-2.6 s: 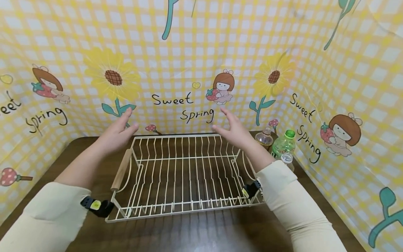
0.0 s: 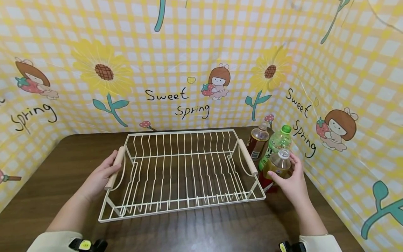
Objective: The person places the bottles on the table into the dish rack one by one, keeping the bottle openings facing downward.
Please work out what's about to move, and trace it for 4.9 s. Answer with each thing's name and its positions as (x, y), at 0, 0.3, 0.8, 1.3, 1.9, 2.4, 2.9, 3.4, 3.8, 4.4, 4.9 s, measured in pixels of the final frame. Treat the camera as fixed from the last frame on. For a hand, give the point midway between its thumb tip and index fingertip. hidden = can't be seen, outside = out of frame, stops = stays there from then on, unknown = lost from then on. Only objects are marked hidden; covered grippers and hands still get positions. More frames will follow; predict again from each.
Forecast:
red and yellow labeled bottle: (275, 172) (275, 173) (274, 171) (273, 161) (264, 149) (254, 134) (232, 131) (211, 137) (200, 143) (192, 153) (188, 156)
left hand: (115, 156) (115, 156) (115, 156) (115, 156) (115, 156) (115, 156) (115, 155) (114, 148) (139, 137) (166, 142) (171, 147)
right hand: (272, 161) (271, 164) (271, 164) (268, 154) (259, 139) (247, 124) (223, 121) (201, 128) (190, 136) (180, 149) (177, 156)

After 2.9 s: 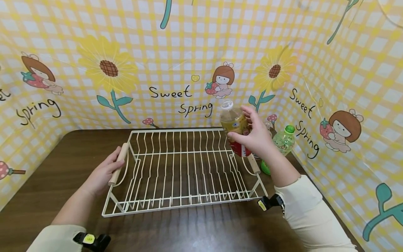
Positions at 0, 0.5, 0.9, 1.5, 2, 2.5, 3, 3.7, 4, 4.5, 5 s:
red and yellow labeled bottle: (236, 130) (215, 135) (204, 142) (195, 151) (191, 154) (191, 156) (191, 152) (182, 133) (180, 126) (179, 123) (185, 125)
left hand: (118, 152) (118, 145) (143, 134) (170, 140) (174, 145) (177, 153) (176, 150) (162, 133) (157, 129) (157, 129) (168, 136)
right hand: (227, 119) (204, 127) (194, 134) (184, 147) (180, 153) (178, 156) (180, 151) (194, 130) (197, 129) (195, 133) (195, 128)

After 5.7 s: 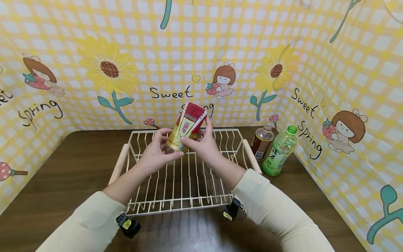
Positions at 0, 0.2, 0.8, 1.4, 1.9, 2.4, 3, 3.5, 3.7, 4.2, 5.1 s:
red and yellow labeled bottle: (185, 129) (184, 128) (172, 128) (163, 138) (163, 145) (163, 149) stops
left hand: (171, 142) (169, 138) (124, 140) (120, 152) stops
right hand: (188, 125) (186, 123) (173, 119) (163, 127) (163, 134) (162, 138) (162, 136) (169, 124) (178, 120) (211, 112) (259, 112)

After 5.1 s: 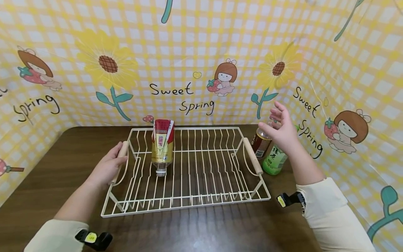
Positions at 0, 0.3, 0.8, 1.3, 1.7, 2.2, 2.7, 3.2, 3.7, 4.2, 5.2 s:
green tea bottle: (277, 154) (277, 154) (277, 154) (277, 154) (282, 151) (281, 151) (283, 149) (286, 142) (276, 133) (262, 127) (233, 133)
right hand: (261, 111) (275, 113) (288, 121) (287, 136) (281, 142) (279, 144) (280, 141) (280, 130) (268, 120) (252, 115) (217, 121)

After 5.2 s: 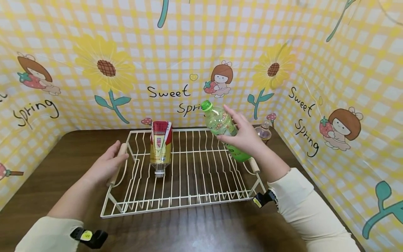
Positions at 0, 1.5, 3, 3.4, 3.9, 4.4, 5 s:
green tea bottle: (227, 132) (196, 158) (185, 133) (185, 126) stops
left hand: (119, 145) (175, 152) (162, 137) (160, 134) (167, 139) stops
right hand: (213, 121) (183, 157) (193, 134) (191, 136) (187, 131) (183, 130) (186, 127)

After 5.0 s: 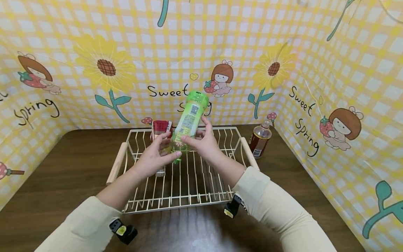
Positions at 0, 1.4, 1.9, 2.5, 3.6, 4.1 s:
green tea bottle: (188, 125) (192, 139) stops
left hand: (169, 141) (118, 152) stops
right hand: (186, 126) (189, 139) (187, 139) (188, 139) (225, 122) (253, 121)

